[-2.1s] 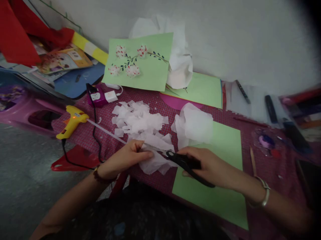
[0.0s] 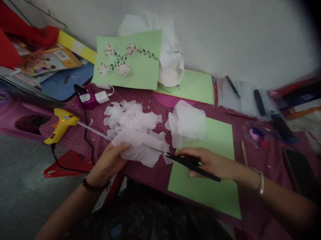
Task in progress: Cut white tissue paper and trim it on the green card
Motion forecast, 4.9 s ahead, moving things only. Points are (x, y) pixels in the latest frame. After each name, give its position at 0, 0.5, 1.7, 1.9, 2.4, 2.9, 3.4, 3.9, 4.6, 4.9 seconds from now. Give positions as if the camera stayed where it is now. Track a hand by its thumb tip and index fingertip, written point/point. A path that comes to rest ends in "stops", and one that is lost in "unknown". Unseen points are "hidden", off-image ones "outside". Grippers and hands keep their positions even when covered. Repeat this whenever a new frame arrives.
black-handled scissors: (180, 160) (178, 161) (176, 161) (174, 160) (171, 159) (174, 154) (179, 164) (175, 162) stops
white tissue sheet: (138, 146) (141, 147) (144, 149) (146, 153) (146, 156) (145, 156) (128, 147) (128, 144) (131, 144) (131, 144)
left hand: (132, 142)/(134, 130) (140, 149)/(141, 141) (143, 148)/(144, 150) (145, 151)/(148, 155) (146, 152)/(148, 153) (141, 156)/(144, 144) (124, 142)/(124, 129) (129, 145)/(129, 141) (133, 146)/(132, 142) (134, 145)/(134, 144)
right hand: (184, 178)/(173, 159) (183, 183)/(171, 159) (182, 182)/(170, 159) (178, 180)/(168, 158) (173, 176)/(166, 160) (177, 175)/(166, 152) (185, 187)/(170, 162) (181, 183)/(167, 160) (181, 182)/(169, 160) (179, 177)/(172, 164)

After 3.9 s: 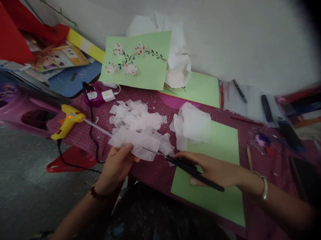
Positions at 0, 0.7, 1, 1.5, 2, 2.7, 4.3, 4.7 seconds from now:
black-handled scissors: (181, 164) (181, 164) (181, 163) (180, 165) (181, 166) (178, 166) (205, 166) (255, 203)
white tissue sheet: (134, 143) (136, 144) (136, 144) (140, 145) (144, 148) (148, 155) (95, 146) (199, 163)
left hand: (135, 144)/(134, 141) (139, 146)/(138, 141) (140, 145)/(139, 144) (146, 150)/(148, 146) (152, 152)/(155, 147) (149, 157)/(150, 160) (106, 147)/(99, 149) (207, 169)/(198, 162)
right hand: (186, 186)/(172, 162) (186, 185)/(173, 162) (184, 180)/(176, 166) (183, 185)/(172, 162) (181, 184)/(173, 167) (182, 186)/(171, 162) (216, 188)/(198, 171) outside/(236, 188)

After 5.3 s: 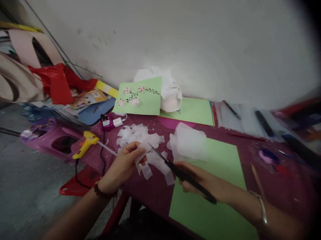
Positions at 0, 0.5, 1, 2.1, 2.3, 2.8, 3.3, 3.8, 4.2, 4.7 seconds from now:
black-handled scissors: (178, 171) (157, 157) (156, 152) (155, 148) (158, 147) (154, 152) (154, 149) (155, 153) (154, 152) (166, 157)
white tissue sheet: (142, 151) (131, 145) (128, 145) (129, 143) (128, 138) (132, 140) (131, 139) (132, 140) (132, 140) hidden
left hand: (147, 149)/(143, 152) (135, 141)/(133, 146) (131, 144)/(129, 146) (133, 142)/(130, 144) (129, 137)/(126, 140) (135, 140)/(132, 143) (134, 142)/(131, 144) (135, 141)/(132, 146) (134, 141)/(131, 145) (141, 159)/(142, 160)
right hand: (179, 187)/(169, 171) (153, 168)/(151, 160) (152, 160)/(153, 156) (152, 154)/(154, 154) (156, 153)/(154, 153) (150, 160)/(152, 157) (150, 155)/(153, 156) (151, 165)/(153, 159) (151, 161)/(153, 156) (166, 165)/(168, 166)

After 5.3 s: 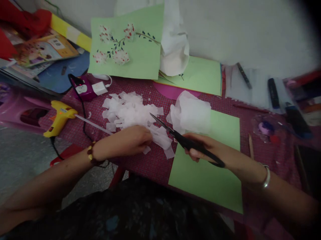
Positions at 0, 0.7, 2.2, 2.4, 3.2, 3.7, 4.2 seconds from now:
black-handled scissors: (183, 140) (168, 127) (157, 118) (163, 122) (158, 122) (159, 123) (162, 118)
small white tissue strip: (149, 144) (135, 95) (120, 95) (123, 94) (132, 99) (131, 103) (128, 98)
left hand: (146, 144)/(145, 148) (136, 97)/(131, 85) (122, 97)/(122, 107) (124, 96)/(124, 105) (135, 102)/(131, 109) (135, 104)/(132, 110) (129, 104)/(125, 109)
right hand: (186, 152)/(178, 146) (165, 141)/(160, 128) (158, 128)/(153, 123) (160, 132)/(156, 124) (156, 135)/(155, 127) (156, 134)/(155, 128) (161, 127)/(159, 127)

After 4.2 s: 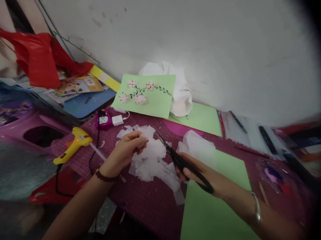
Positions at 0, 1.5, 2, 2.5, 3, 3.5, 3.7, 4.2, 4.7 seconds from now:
black-handled scissors: (178, 159) (173, 162) (171, 161) (170, 161) (169, 160) (180, 163) (196, 165) (210, 173) (218, 171)
small white tissue strip: (147, 135) (146, 140) (144, 140) (142, 139) (143, 141) (143, 137) (141, 136) hidden hidden
left hand: (147, 140)/(143, 144) (147, 141)/(143, 141) (147, 142)/(143, 142) (144, 138)/(140, 139) (146, 139)/(142, 142) (144, 137)/(141, 138) (143, 139)/(145, 133) (162, 159)/(167, 157) (180, 149)/(175, 155)
right hand: (180, 170)/(172, 166) (177, 173)/(168, 166) (174, 173)/(168, 168) (174, 175)/(167, 168) (170, 172)/(165, 167) (194, 174)/(184, 179) (216, 180)/(201, 184) (228, 186)/(214, 191) (243, 187)/(215, 186)

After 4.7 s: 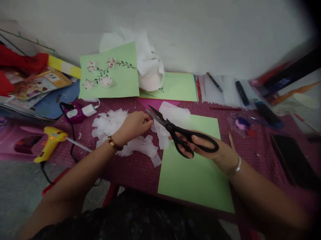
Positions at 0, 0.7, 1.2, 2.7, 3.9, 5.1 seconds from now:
black-handled scissors: (176, 131) (175, 133) (178, 130) (143, 133) (132, 133) (134, 135)
long white tissue piece: (151, 125) (124, 119) (155, 88) (163, 99) stops
small white tissue strip: hidden hidden hidden (108, 120) (102, 121) (100, 123)
left hand: (152, 123)/(147, 128) (122, 112)/(119, 107) (151, 82)/(151, 77) (111, 125)/(110, 129) (104, 123)/(104, 127) (103, 124)/(102, 126)
right hand: (191, 138)/(176, 144) (188, 143)/(178, 146) (192, 142)/(180, 144) (144, 147)/(137, 132) (131, 143)/(130, 134) (131, 147)/(132, 137)

